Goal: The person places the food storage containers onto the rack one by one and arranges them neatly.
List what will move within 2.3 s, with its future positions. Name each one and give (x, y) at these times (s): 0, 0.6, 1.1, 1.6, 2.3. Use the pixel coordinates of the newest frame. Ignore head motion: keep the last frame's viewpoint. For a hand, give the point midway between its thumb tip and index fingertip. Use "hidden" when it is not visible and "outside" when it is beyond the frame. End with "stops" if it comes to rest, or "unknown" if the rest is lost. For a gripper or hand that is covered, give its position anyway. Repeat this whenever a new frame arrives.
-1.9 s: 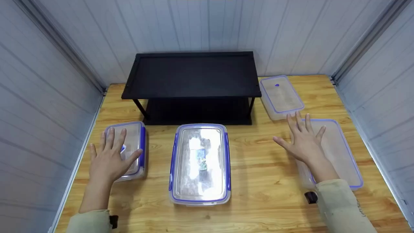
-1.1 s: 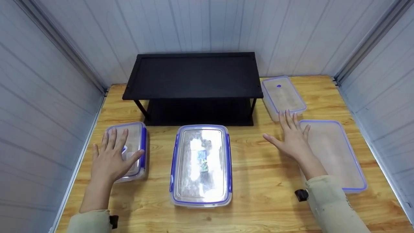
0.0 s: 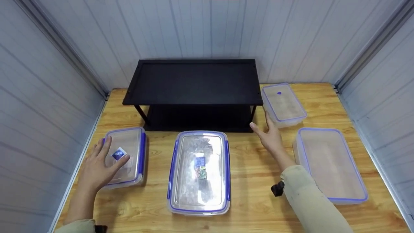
left hand: (116, 146) (105, 154) (98, 160) (93, 170) (100, 173)
right hand: (258, 115) (255, 112) (254, 112) (252, 112) (249, 111)

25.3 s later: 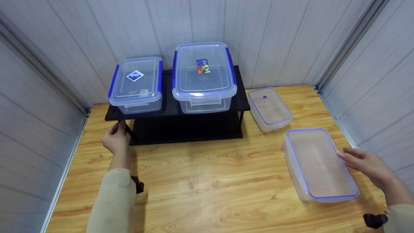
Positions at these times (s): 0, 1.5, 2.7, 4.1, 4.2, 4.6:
large plain clear container with blue-rimmed lid: (320, 164) (301, 164) (270, 167) (191, 149) (187, 148) (175, 142)
right hand: (340, 150) (321, 169) (287, 168) (208, 146) (205, 144) (194, 138)

